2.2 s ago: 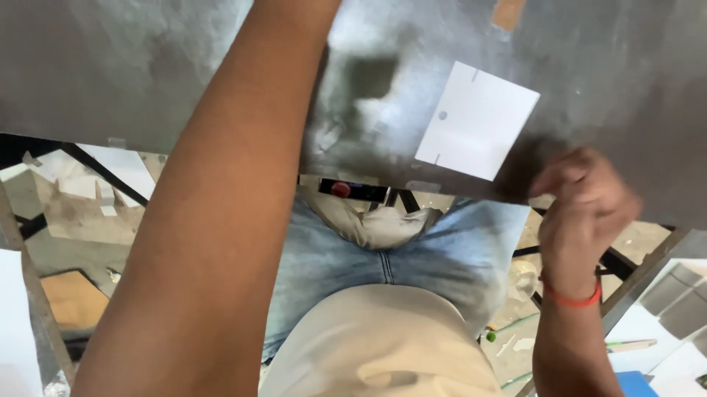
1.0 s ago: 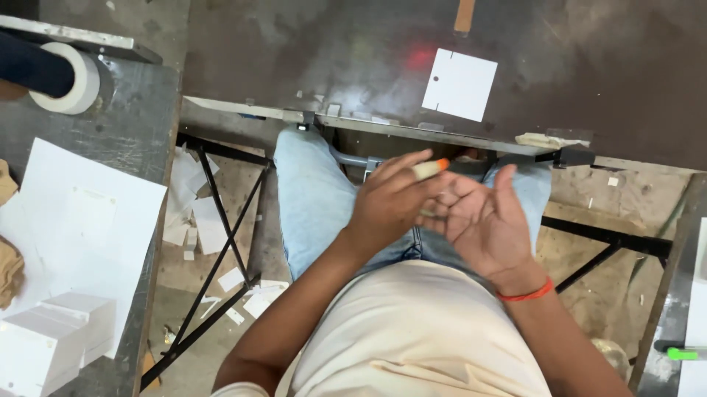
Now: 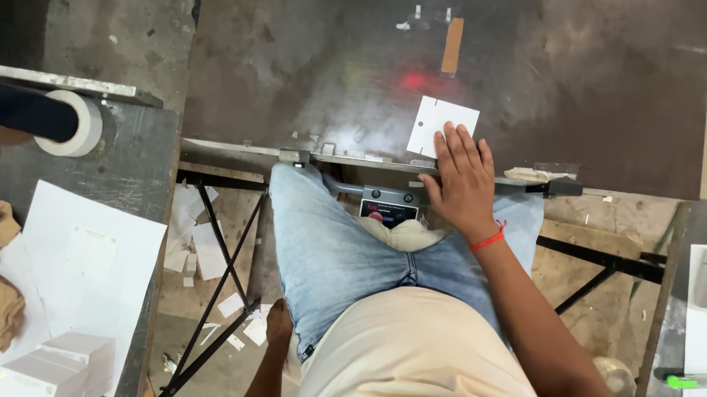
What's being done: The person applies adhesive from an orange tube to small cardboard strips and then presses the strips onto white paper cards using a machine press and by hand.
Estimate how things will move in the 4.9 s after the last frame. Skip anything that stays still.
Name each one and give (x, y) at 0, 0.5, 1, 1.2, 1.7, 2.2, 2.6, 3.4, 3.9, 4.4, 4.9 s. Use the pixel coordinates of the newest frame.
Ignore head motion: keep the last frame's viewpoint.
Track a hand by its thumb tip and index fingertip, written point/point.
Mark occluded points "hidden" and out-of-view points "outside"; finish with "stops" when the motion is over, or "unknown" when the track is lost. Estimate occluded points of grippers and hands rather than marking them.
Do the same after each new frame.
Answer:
white card with a hole and two slits: (443, 129) (443, 129) (443, 129) (443, 129) (430, 151) (537, 15) (445, 41) (445, 33) (441, 44) stops
orange adhesive tube: (264, 272) (271, 281) (276, 287) hidden hidden hidden hidden hidden hidden hidden hidden
left hand: (284, 298)/(286, 298) (283, 297)/(289, 299) (265, 292)/(259, 287) (242, 280)/(247, 282) (376, 219)/(381, 213) (403, 212)/(413, 185) (409, 219)/(415, 186) (405, 214)/(415, 186) (403, 209)/(402, 192) (383, 209)/(375, 195) (384, 218)/(371, 199)

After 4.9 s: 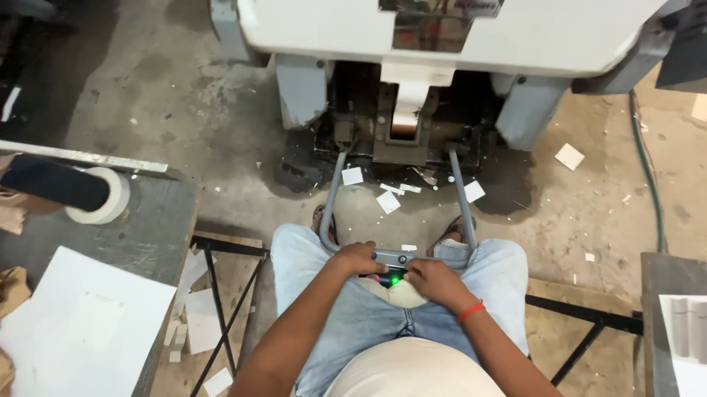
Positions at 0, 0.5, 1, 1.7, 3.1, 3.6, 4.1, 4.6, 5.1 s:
white card with a hole and two slits: (420, 117) (420, 117) (420, 117) (420, 117) (438, 210) (450, 203) (465, 199) stops
left hand: (384, 267)/(371, 251) (379, 254)/(359, 253) (382, 251)/(363, 261) (397, 278)/(396, 268) (403, 226)/(401, 248) (415, 226)/(429, 238) (425, 223)/(430, 231) stops
right hand: (408, 278)/(409, 273) (406, 280)/(407, 278) (407, 282)/(409, 280) (408, 278)/(411, 277) (467, 227)/(457, 228) (490, 232)/(473, 245) (469, 246)/(454, 248) stops

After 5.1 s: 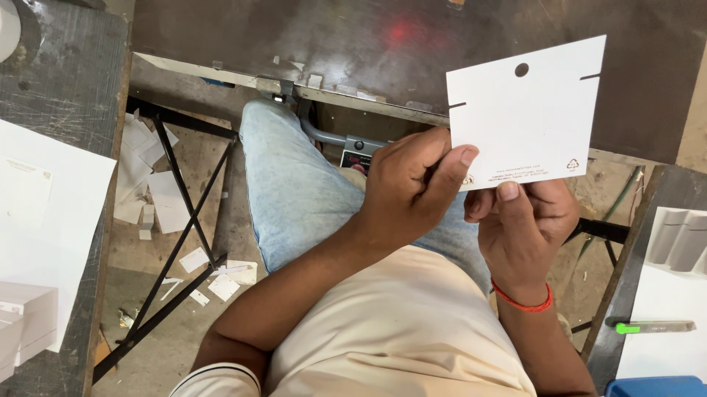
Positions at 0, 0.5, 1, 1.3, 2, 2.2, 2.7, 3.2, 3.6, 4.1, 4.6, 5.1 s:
white card with a hole and two slits: (524, 116) (502, 111) (487, 123) (485, 125) (487, 153) (486, 155) (481, 151) (476, 182) (475, 176) (475, 173) (470, 164) (470, 166)
orange adhesive tube: hidden hidden (445, 220) (444, 221) (436, 235) (439, 239) (444, 251) (449, 262) (447, 258) (446, 257) (444, 250) (443, 251)
left hand: (470, 149)/(464, 161) (465, 166)/(468, 176) (457, 183)/(448, 206) (454, 182)/(447, 206) (450, 197)/(451, 218) (450, 199)/(449, 215) (449, 197)/(440, 218) (463, 236)/(474, 224) (460, 229)/(469, 228) (460, 227)/(472, 221) (458, 218)/(462, 224) (459, 220)/(461, 226)
right hand: (511, 180)/(488, 181) (525, 180)/(504, 185) (520, 181)/(504, 186) (519, 181)/(504, 185) (597, 186)/(555, 184) (596, 192)/(553, 190) (596, 183)/(550, 177) (584, 174)/(552, 180) (580, 172)/(550, 178) (573, 170)/(543, 176) (558, 166)/(533, 168) (558, 169)/(533, 175)

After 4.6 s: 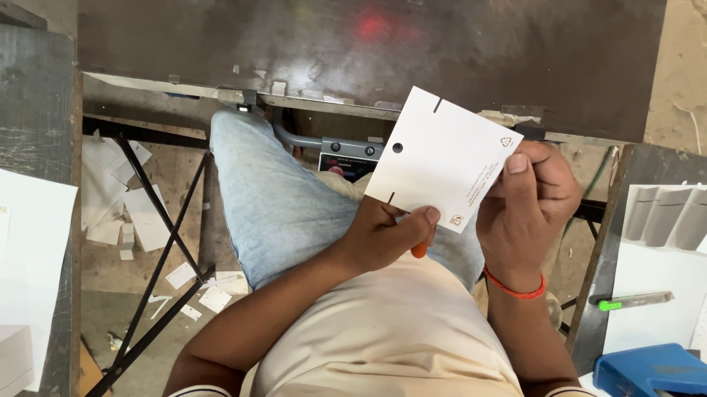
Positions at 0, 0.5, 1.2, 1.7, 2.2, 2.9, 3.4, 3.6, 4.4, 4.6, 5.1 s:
white card with a hole and two slits: (442, 160) (442, 162) (430, 132) (474, 104) (468, 106) (466, 119) (466, 120) (466, 119) (462, 120) stops
orange adhesive tube: (420, 248) (419, 250) (411, 228) (415, 219) (418, 209) (417, 217) hidden hidden hidden hidden hidden
left hand: (431, 215)/(436, 221) (432, 217)/(435, 223) (419, 187)/(425, 207) (436, 161)/(435, 196) (433, 164)/(434, 195) (430, 172)/(421, 206) (432, 178)/(414, 206) (431, 177)/(409, 207) (430, 176)/(416, 200) (430, 179)/(413, 205) (427, 174)/(426, 195)
right hand: (522, 158)/(499, 162) (522, 161)/(499, 168) (472, 181)/(462, 181) (465, 185)/(464, 184) (463, 187)/(460, 187) (486, 186)/(467, 191) (485, 186)/(469, 183) (485, 185)/(467, 183) (484, 183)/(466, 186) (482, 184)/(465, 188) (477, 183)/(461, 184)

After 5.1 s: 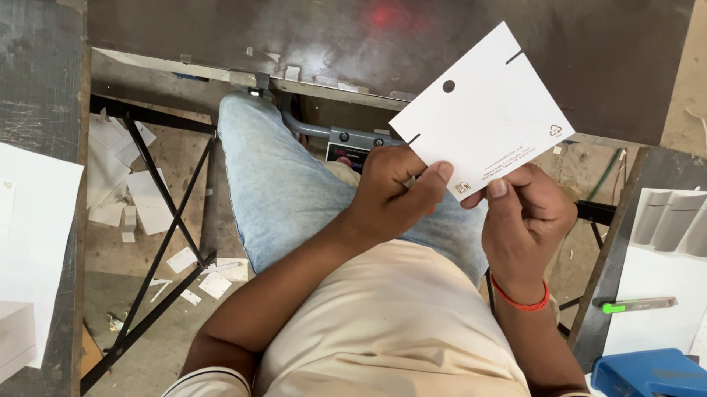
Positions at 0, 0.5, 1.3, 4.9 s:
white card with a hole and two slits: (483, 112) (479, 115) (256, 118) hidden
left hand: (448, 167)/(444, 189) (444, 168)/(432, 189) (279, 163)/(304, 175) outside
right hand: (497, 179)/(480, 180) (493, 177)/(476, 175) (400, 170)/(394, 167) outside

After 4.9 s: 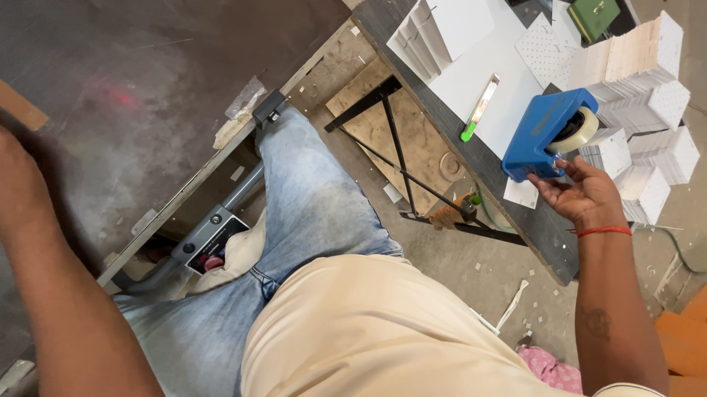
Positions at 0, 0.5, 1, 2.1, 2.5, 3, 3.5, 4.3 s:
small piece of clear tape: hidden hidden hidden hidden hidden (565, 166) (553, 164) (423, 183)
right hand: (575, 157)/(559, 163) (577, 162)/(568, 172) (579, 155)/(560, 164) (577, 149)/(579, 155) (573, 155)/(570, 164) (575, 161)/(566, 162) (558, 167)/(555, 171) (429, 183)/(430, 185)

